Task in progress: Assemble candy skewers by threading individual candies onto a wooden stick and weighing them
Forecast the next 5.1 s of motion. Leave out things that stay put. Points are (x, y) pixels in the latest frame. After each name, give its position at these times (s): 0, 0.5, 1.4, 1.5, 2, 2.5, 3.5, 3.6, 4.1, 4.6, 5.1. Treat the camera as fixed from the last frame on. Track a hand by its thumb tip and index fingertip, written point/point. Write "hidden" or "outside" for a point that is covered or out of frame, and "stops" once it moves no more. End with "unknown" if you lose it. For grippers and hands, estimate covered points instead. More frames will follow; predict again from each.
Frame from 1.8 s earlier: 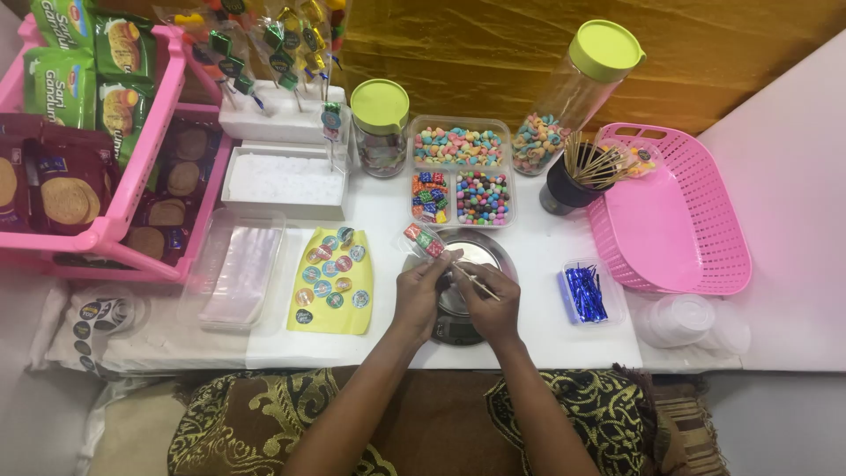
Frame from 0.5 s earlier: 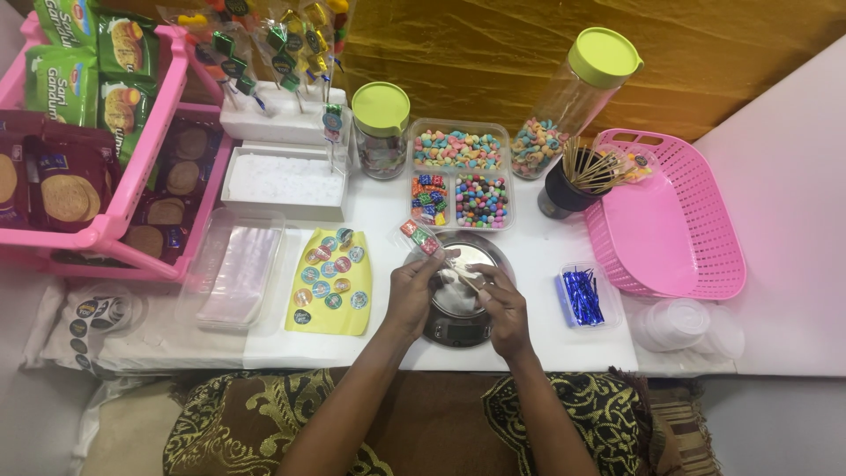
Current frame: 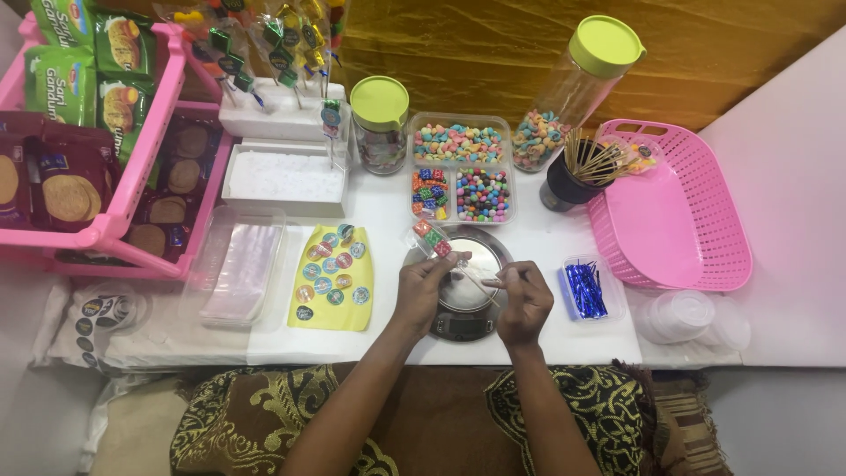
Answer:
candy skewer in clear wrapper: (444, 250) (455, 256) (473, 290) (472, 293) (441, 251) (437, 249) (450, 250) (448, 250) (424, 234) (425, 234) (430, 239)
left hand: (458, 251)/(465, 264) (464, 274)/(468, 281) (482, 301)/(464, 320) (480, 306)/(465, 324) (452, 254)/(453, 271) (445, 255)/(447, 273) (460, 259)/(461, 258) (457, 259)/(457, 257) (431, 237)/(440, 237) (431, 238)/(438, 235) (437, 244)/(443, 242)
right hand: (511, 269)/(492, 290) (456, 260)/(456, 242) (469, 241)/(471, 247) (469, 241)/(471, 249) (449, 261)/(456, 251) (438, 272)/(446, 256) (458, 265)/(459, 261) (456, 264)/(457, 260) (478, 276)/(464, 272) (481, 275)/(468, 270) (474, 271)/(462, 262)

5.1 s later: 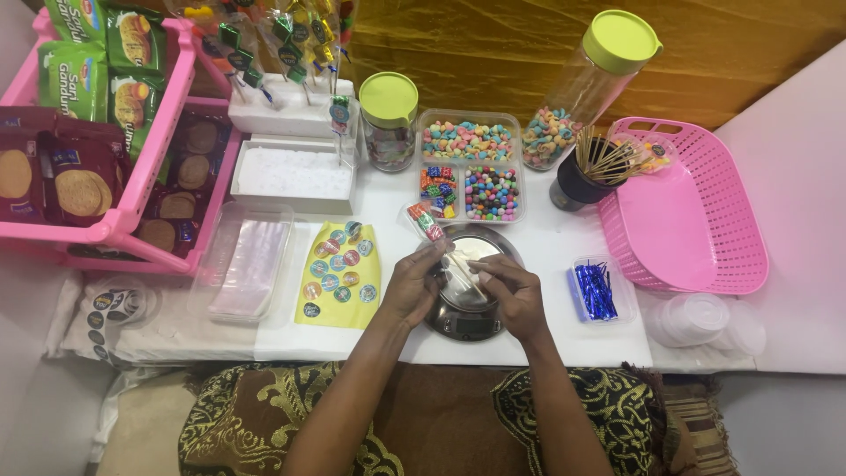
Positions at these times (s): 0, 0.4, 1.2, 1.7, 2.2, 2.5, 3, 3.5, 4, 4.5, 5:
right hand: (482, 272)/(469, 262) (465, 280)/(471, 278) (461, 269)/(467, 266) (456, 273)/(470, 266) (458, 272)/(463, 262) (461, 272)/(462, 267) (465, 273)/(460, 267) (555, 277)/(555, 270) (586, 294)/(593, 293) (597, 292)/(599, 291) (542, 260)/(539, 260)

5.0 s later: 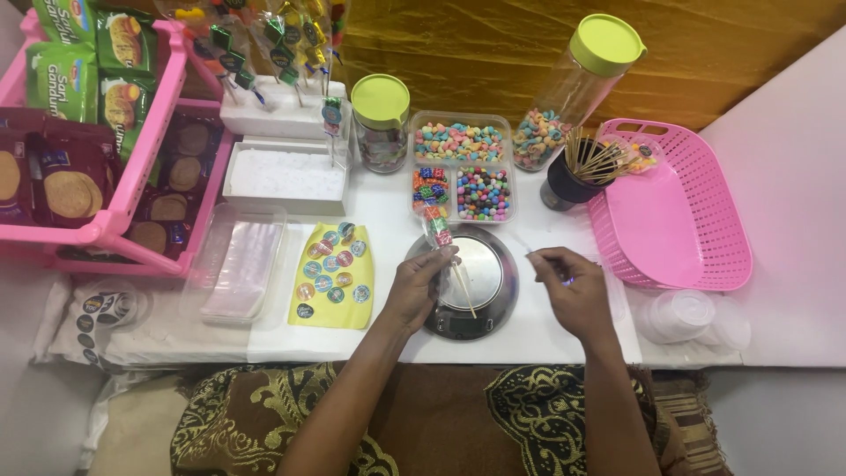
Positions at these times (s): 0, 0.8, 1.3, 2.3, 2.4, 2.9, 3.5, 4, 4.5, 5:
candy skewer in clear wrapper: (444, 242) (462, 248) (457, 246) (460, 250) (461, 250) (460, 250) stops
blue twist tie: (525, 247) (464, 255) (460, 256) (460, 259) (461, 260) (460, 259) (455, 254) stops
left hand: (449, 251)/(456, 248) (470, 255)/(472, 255) (456, 253)/(465, 266) (458, 256)/(462, 268) (459, 258)/(463, 269) (459, 256)/(461, 264) (456, 252)/(451, 244) (458, 251)/(454, 251) (456, 252)/(451, 251) (454, 252)/(446, 248)
right hand: (533, 259)/(529, 259) (467, 250)/(467, 227) (462, 259)/(469, 236) (468, 258)/(465, 256) (462, 257)/(459, 255) (462, 259)/(458, 257) (462, 257)/(451, 253) (462, 256)/(458, 249) (460, 259)/(455, 252) (458, 254)/(454, 256)

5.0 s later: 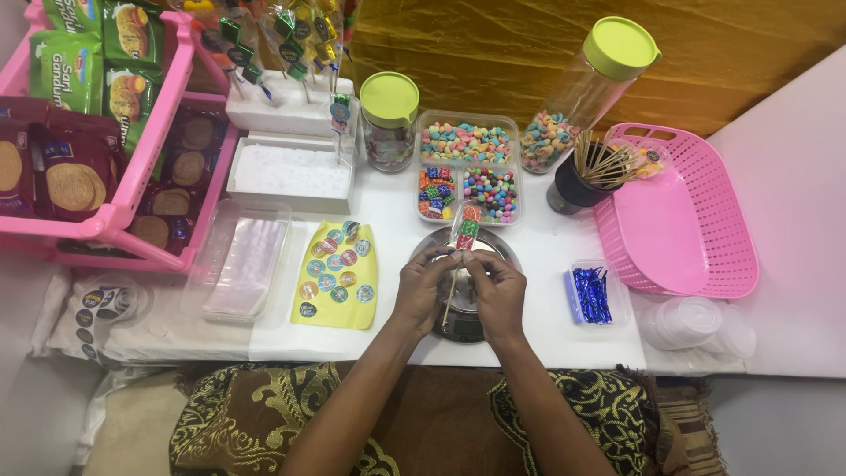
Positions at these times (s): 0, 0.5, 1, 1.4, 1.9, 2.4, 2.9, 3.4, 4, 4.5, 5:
right hand: (464, 256)/(460, 258) (469, 255)/(464, 254) (468, 252)/(465, 257) (471, 249)/(467, 249) (461, 253)/(462, 252) (467, 250)/(469, 246) (467, 252)/(465, 250) (467, 251)/(471, 246) (469, 254)/(487, 225) (463, 256)/(481, 217) (462, 255)/(486, 222)

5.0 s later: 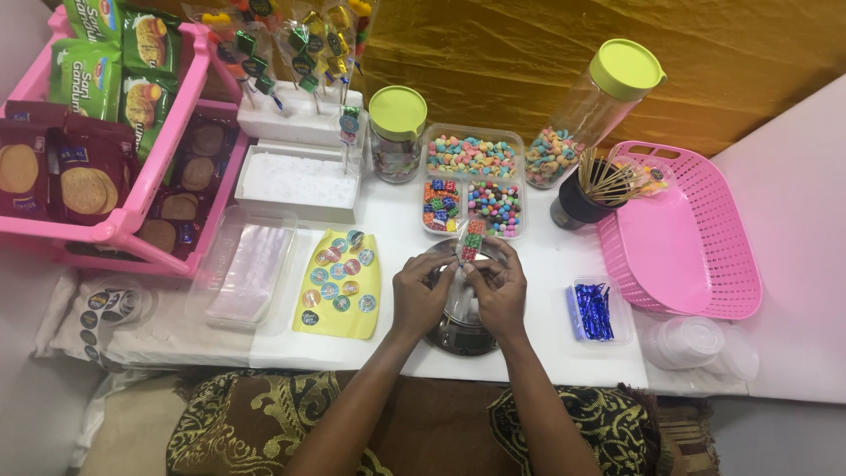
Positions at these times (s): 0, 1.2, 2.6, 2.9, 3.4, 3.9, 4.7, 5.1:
candy skewer in clear wrapper: (468, 257) (464, 259) (456, 258) (454, 257) (470, 264) (466, 268) (477, 285) (477, 279)
blue twist tie: (461, 264) (458, 269) (461, 271) (457, 269) (463, 274) (461, 279) (478, 292) (480, 294)
left hand: (454, 262)/(455, 259) (454, 270)/(459, 265) (456, 269)/(458, 264) (454, 267)/(454, 264) (458, 278)/(465, 267) (459, 282)/(466, 269) (416, 280)/(417, 274) (476, 306)/(475, 279)
right hand: (466, 267)/(490, 234) (457, 270)/(487, 230) (467, 271)/(482, 260) (465, 273)/(476, 255) (465, 275)/(481, 249) (462, 277)/(477, 253) (483, 284)/(490, 276) (485, 287)/(495, 281)

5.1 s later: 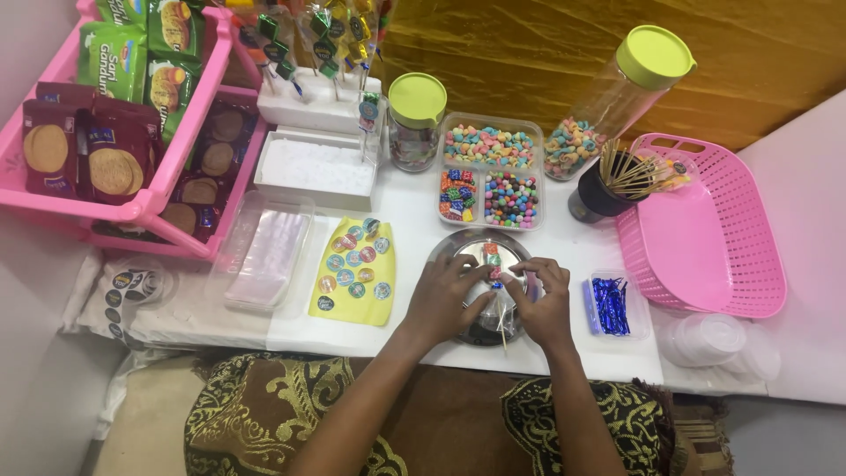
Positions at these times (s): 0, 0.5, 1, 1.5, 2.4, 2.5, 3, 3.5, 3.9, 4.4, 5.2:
blue twist tie: (496, 284) (495, 282) (495, 277) (487, 268) (489, 274) (490, 275) (491, 274) (487, 272) stops
left hand: (491, 295)/(491, 268) (488, 304)/(490, 273) (495, 316)/(492, 292) (488, 288)/(481, 289) (481, 294)/(475, 291) (480, 290)/(474, 292) (479, 297)/(482, 282) (468, 281)/(476, 282) (468, 287)/(471, 280) (477, 296)/(473, 285) (475, 293)/(472, 269)
right hand: (501, 277)/(511, 271) (498, 281)/(497, 261) (503, 326)/(503, 285) (509, 298)/(508, 284) (500, 298)/(502, 291) (499, 298)/(501, 289) (500, 292)/(501, 283) (492, 293)/(494, 281) (498, 290)/(498, 282) (500, 289)/(503, 279) (498, 294)/(505, 278)

